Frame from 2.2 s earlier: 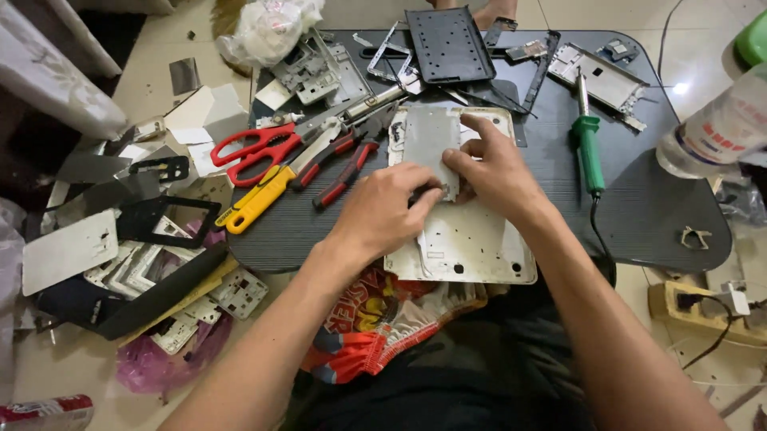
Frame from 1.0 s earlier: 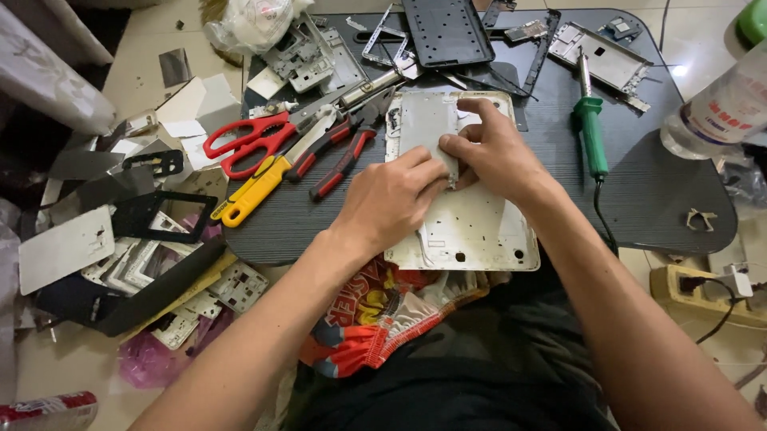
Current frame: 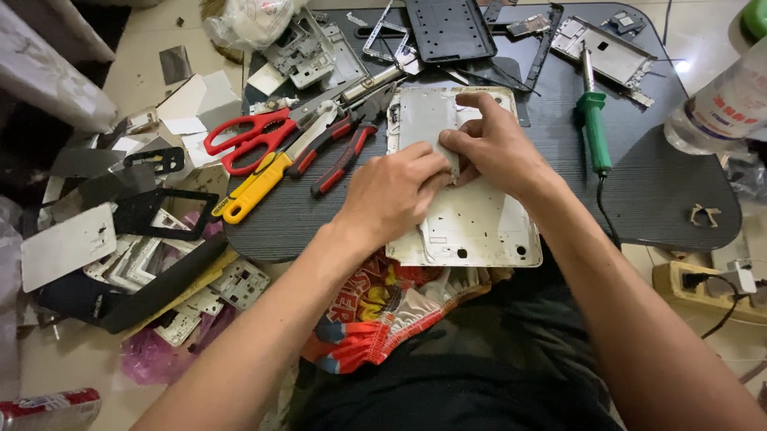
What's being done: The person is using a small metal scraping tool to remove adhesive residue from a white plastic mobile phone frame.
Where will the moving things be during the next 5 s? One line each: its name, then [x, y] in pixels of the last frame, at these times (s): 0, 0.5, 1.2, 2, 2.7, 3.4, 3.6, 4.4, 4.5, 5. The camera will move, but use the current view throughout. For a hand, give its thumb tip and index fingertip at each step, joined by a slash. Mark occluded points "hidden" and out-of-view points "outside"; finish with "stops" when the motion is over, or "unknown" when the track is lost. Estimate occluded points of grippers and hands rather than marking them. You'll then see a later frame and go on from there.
grey metal and plastic phone frame: [428, 132] [429, 124] [429, 126] [428, 129] [460, 105] [469, 107] [464, 122] [450, 132] stops
left hand: [444, 171]/[443, 177] [438, 176]/[437, 188] [437, 176]/[442, 174] [438, 178]/[431, 180] [406, 141]/[394, 133] [407, 186]/[427, 190] [413, 223]/[427, 220] [425, 185]/[424, 188] [429, 187]/[438, 187] [425, 184]/[438, 191]
right hand: [446, 134]/[459, 99] [445, 133]/[458, 102] [445, 133]/[458, 100] [445, 132]/[458, 98] [483, 102]/[492, 97] [490, 118]/[491, 120] [488, 122]/[494, 125] [455, 131]/[476, 128] stops

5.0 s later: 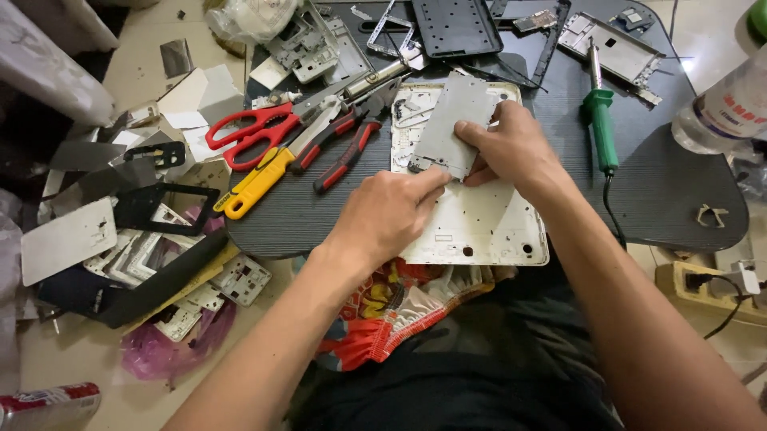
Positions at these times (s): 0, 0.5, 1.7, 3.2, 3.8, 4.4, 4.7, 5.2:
grey metal and plastic phone frame: [454, 127] [457, 125] [456, 124] [456, 119] [452, 125] [472, 123] [470, 131] [462, 124]
metal tweezers: hidden hidden hidden hidden [428, 157] [423, 156] [398, 136] [389, 136]
left hand: [434, 180]/[446, 188] [434, 183]/[448, 189] [441, 187]/[462, 181] [448, 186]/[462, 179] [449, 160]/[439, 163] [458, 154]/[447, 172] [419, 156]/[420, 143] [415, 144]/[414, 137]
right hand: [463, 127]/[485, 122] [466, 122]/[488, 120] [463, 122]/[482, 114] [464, 117]/[482, 106] [482, 80]/[466, 120] [484, 90]/[525, 84] [475, 106]/[511, 97] [507, 140]/[497, 89]

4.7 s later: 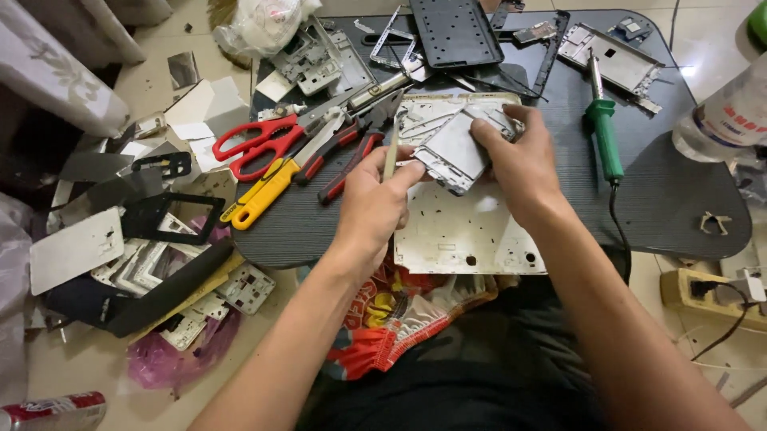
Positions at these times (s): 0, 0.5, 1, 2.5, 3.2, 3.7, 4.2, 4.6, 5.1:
grey metal and plastic phone frame: [465, 145] [457, 138] [491, 95] [482, 197] [482, 196] [479, 162] [471, 161] [471, 161] [500, 173]
small metal scraping blade: hidden hidden hidden hidden [430, 171] [428, 145] [436, 130] [454, 140] [457, 147]
metal tweezers: [392, 152] [382, 152] [396, 175] [419, 203] stops
left hand: [415, 170]/[417, 157] [411, 158]/[411, 151] [426, 166]/[418, 151] [412, 157]/[405, 158] [421, 178]/[428, 176] [429, 156]/[434, 154] [437, 139]/[442, 139] [449, 146]/[459, 144] [451, 152]/[462, 150]
right hand: [470, 121]/[505, 112] [501, 154]/[490, 105] [495, 103]/[488, 83] [467, 201]/[466, 159] [426, 226]/[451, 166] [445, 173]/[464, 143] [474, 152]/[472, 131] [472, 165]/[471, 140] [465, 184]/[500, 152]

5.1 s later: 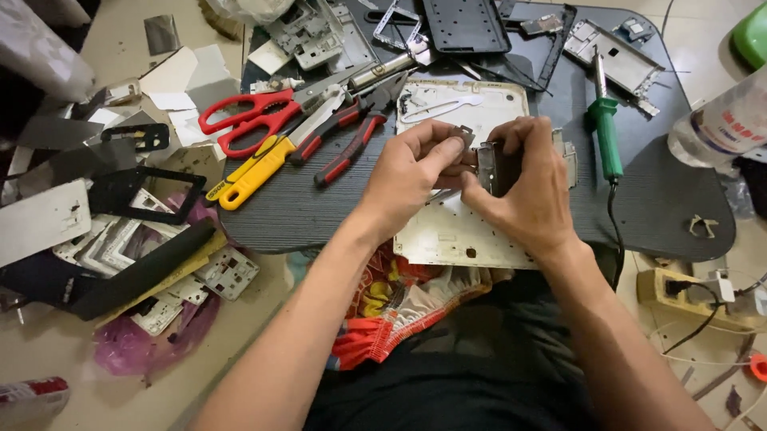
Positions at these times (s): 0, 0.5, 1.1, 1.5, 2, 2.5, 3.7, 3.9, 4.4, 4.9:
grey metal and plastic phone frame: [509, 165] [503, 174] [501, 173] [504, 165] [486, 120] [527, 99] [515, 109] [512, 110] [510, 113] [505, 112]
small metal scraping blade: [464, 135] [467, 155] [472, 166] [474, 172] [455, 134] [457, 136] [480, 169] [481, 170] [480, 166] [500, 189]
left hand: [458, 140]/[469, 139] [460, 156]/[474, 157] [459, 163]/[474, 163] [462, 176]/[478, 176] [450, 141]/[454, 135] [451, 142]/[459, 129] [473, 174]/[485, 170] [472, 176]/[486, 175] [474, 175]/[486, 177] [496, 210]/[502, 216]
right hand: [470, 175]/[509, 144] [463, 193]/[501, 160] [447, 193]/[505, 157] [437, 208]/[499, 157] [533, 130]/[547, 151] [501, 115]/[502, 133] [515, 117]/[521, 109] [516, 116]/[519, 111] [516, 118]/[516, 117] [511, 118]/[510, 121]

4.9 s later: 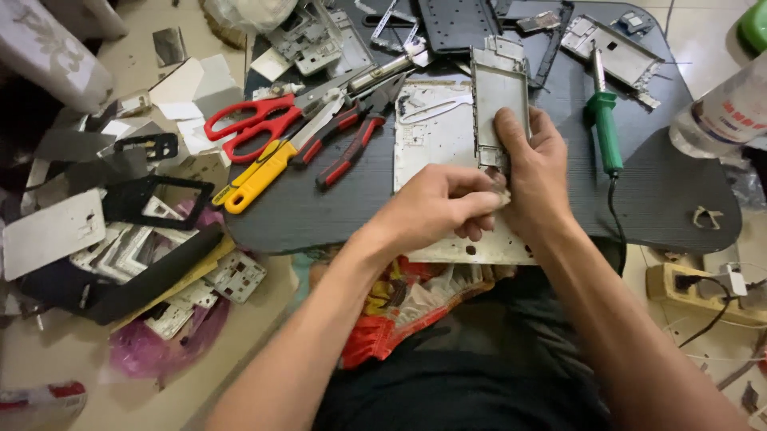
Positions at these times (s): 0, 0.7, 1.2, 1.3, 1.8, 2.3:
small metal scraping blade: [497, 182] [475, 157] stops
left hand: [493, 203]/[501, 209] [470, 164]/[481, 167] [472, 173]/[480, 180] [473, 172]/[481, 182] [473, 165]/[483, 168] [472, 169]/[483, 173]

